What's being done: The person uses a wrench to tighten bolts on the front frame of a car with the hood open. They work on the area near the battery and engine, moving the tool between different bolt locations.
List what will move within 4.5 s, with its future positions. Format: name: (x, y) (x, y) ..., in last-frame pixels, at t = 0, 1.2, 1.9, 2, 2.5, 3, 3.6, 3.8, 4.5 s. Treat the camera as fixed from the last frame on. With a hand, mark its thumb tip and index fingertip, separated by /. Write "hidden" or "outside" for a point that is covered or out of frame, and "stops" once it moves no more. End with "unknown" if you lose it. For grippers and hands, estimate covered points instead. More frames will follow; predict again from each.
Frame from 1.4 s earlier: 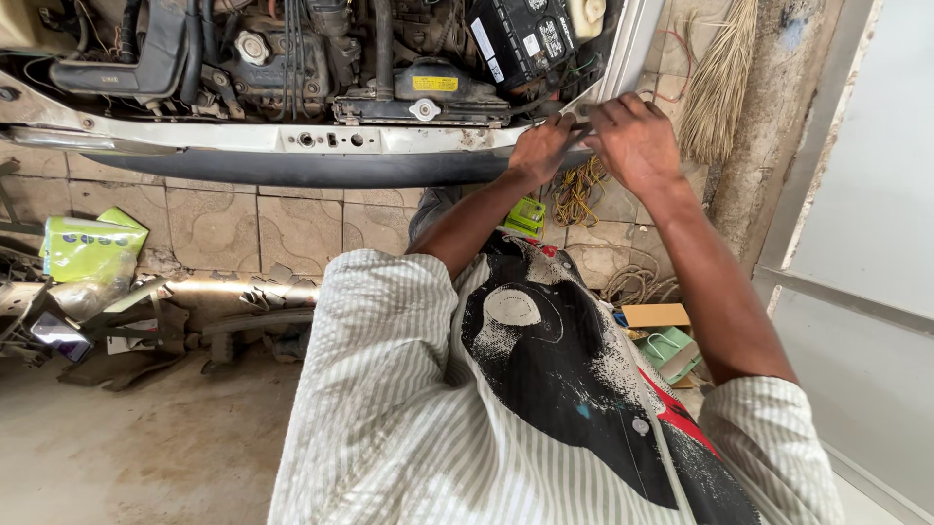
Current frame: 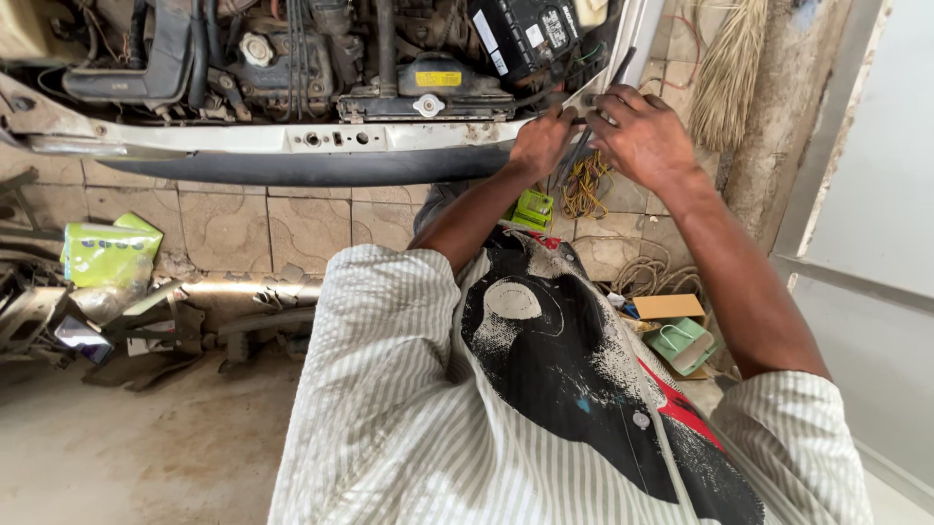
black T-handle socket wrench: (587, 121) (591, 123) (548, 167) (534, 165) (457, 125) (434, 122) (432, 121) (429, 127) (428, 128)
left hand: (580, 127)/(574, 111) (575, 134)/(587, 109) (546, 174)/(550, 154) (530, 171)/(533, 152) (452, 132)/(455, 123) (437, 121)/(444, 105) (437, 116)/(438, 102) (438, 115)/(435, 108) (432, 121)/(435, 115)
right hand: (602, 144)/(596, 117) (615, 128)/(617, 112) (570, 201)/(587, 197) (554, 197)/(571, 190) (469, 157)/(485, 151) (440, 145)/(458, 150) (430, 133)/(448, 137) (424, 142)/(443, 141) (423, 143)/(440, 143)

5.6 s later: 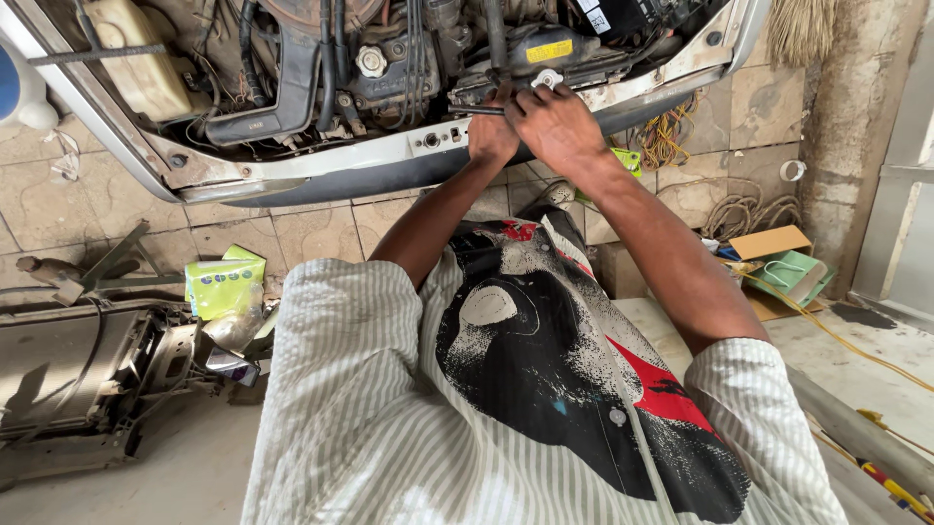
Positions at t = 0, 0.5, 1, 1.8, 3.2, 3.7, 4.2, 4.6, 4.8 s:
black T-handle socket wrench: (504, 109) (510, 128) (511, 120) (539, 107) (545, 111) stops
left hand: (518, 105)/(513, 77) (525, 112)/(514, 94) (522, 105)/(508, 79) (529, 106)/(526, 76) (542, 113)/(538, 86) (545, 110)/(542, 84) (537, 109)/(536, 87) (542, 114)/(544, 85) (544, 115)/(546, 90)
right hand: (533, 122)/(520, 103) (531, 139)/(516, 119) (521, 130)/(522, 104) (542, 141)/(531, 110) (577, 139)/(562, 87) (560, 112)/(595, 69) (555, 123)/(558, 102) (567, 121)/(550, 93) (567, 131)/(569, 108)

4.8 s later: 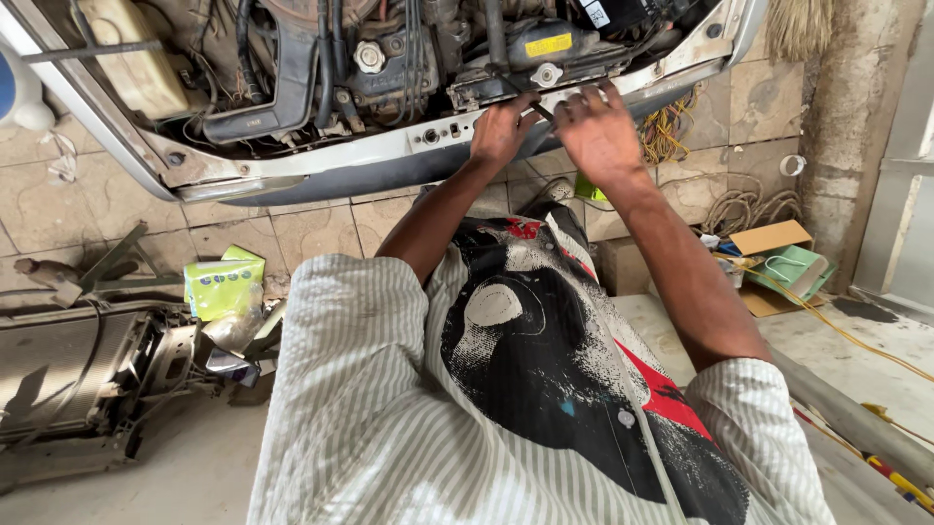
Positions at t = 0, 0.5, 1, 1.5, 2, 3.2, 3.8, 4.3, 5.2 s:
black T-handle socket wrench: (540, 109) (584, 179) (536, 285) (543, 340) (534, 372) (528, 367) (528, 362) (529, 361) (553, 335)
left hand: (538, 114)/(540, 89) (572, 179)/(571, 168) (513, 291)/(507, 276) (527, 332)/(533, 320) (511, 65)/(515, 62) (594, 89)/(590, 90) (617, 95)/(612, 89) (597, 95)/(608, 90) (526, 288)/(522, 287)
right hand: (562, 129)/(563, 106) (588, 193)/(595, 180) (544, 286)/(547, 297) (543, 352)/(548, 371) (522, 371)/(534, 385) (515, 365)/(524, 380) (513, 364)/(523, 381) (514, 363)/(522, 378) (540, 349)/(549, 335)

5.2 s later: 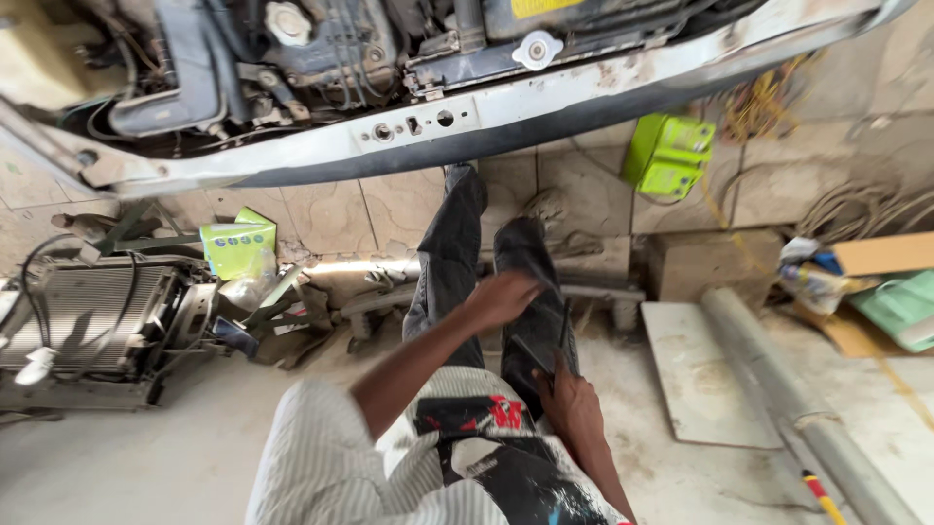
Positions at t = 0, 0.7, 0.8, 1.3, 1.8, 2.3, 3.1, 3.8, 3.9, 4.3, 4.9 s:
black T-handle socket wrench: (559, 357) (539, 281) (527, 282) (413, 296) (355, 259) (360, 182) (329, 176) (341, 181) (345, 174) (333, 173) (314, 196)
left hand: (536, 295)/(534, 290) (554, 238)/(548, 210) (539, 236)/(538, 216) (429, 250)/(439, 242) (371, 222)/(377, 205) (373, 148)/(378, 129) (356, 141)/(357, 115) (352, 151)/(343, 127) (353, 150)/(346, 125) (348, 133)/(358, 125) (316, 162)/(328, 149)
right hand: (539, 374)/(555, 355) (531, 354)/(538, 341) (522, 361)/(528, 348) (402, 380)/(403, 361) (347, 350)/(354, 331) (351, 262)/(366, 246) (298, 205)/(299, 204) (334, 206)/(326, 204) (336, 196)/(333, 192) (330, 218)/(351, 192) (296, 229)/(308, 205)

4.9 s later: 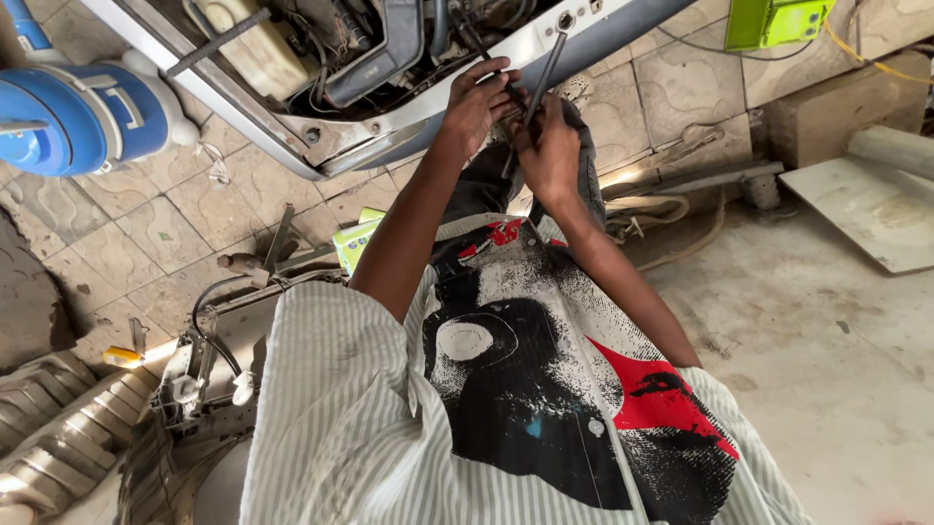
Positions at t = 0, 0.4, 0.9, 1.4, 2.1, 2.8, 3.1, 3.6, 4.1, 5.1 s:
black T-handle socket wrench: (518, 99) (501, 97) (486, 102) (483, 101) (485, 92) (484, 108) (482, 104) (487, 104) (489, 101) (466, 145)
left hand: (503, 74)/(508, 61) (493, 72)/(496, 62) (479, 67)/(485, 51) (479, 81)/(482, 73) (481, 67)/(488, 67) (482, 75)/(486, 73) (481, 73)/(485, 72) (487, 75)/(489, 76) (489, 76)/(492, 74) (475, 120)/(480, 119)
right hand: (521, 125)/(535, 92) (501, 126)/(505, 95) (525, 113)/(530, 116) (494, 140)/(489, 119) (480, 130)/(499, 98) (488, 150)/(488, 134) (476, 139)/(503, 129) (479, 141)/(527, 122) (484, 137)/(517, 133) (465, 211)/(472, 177)

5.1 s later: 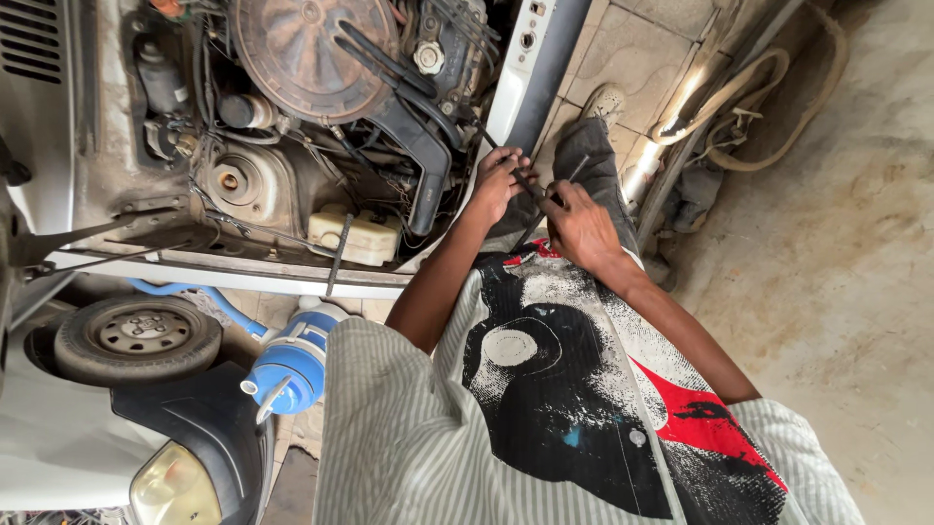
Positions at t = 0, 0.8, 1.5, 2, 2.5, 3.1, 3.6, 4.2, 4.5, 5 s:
black T-handle socket wrench: (522, 181) (518, 167) (533, 159) (535, 146) (535, 143) (533, 148) (537, 149) (529, 153) stops
left hand: (517, 157)/(520, 153) (511, 142)/(519, 138) (525, 136)/(528, 135) (521, 130)/(524, 126) (522, 126)/(527, 121) (523, 128)/(529, 127) (519, 129)/(525, 125) (514, 130)/(522, 129) stops
right hand: (559, 228)/(543, 200) (531, 187)/(531, 169) (545, 174)/(547, 169) (548, 166)/(560, 143) (542, 165)/(564, 149) (549, 172)/(550, 151) (548, 165)/(567, 140) (534, 179)/(565, 128) (557, 176)/(528, 144) (546, 182)/(529, 149)

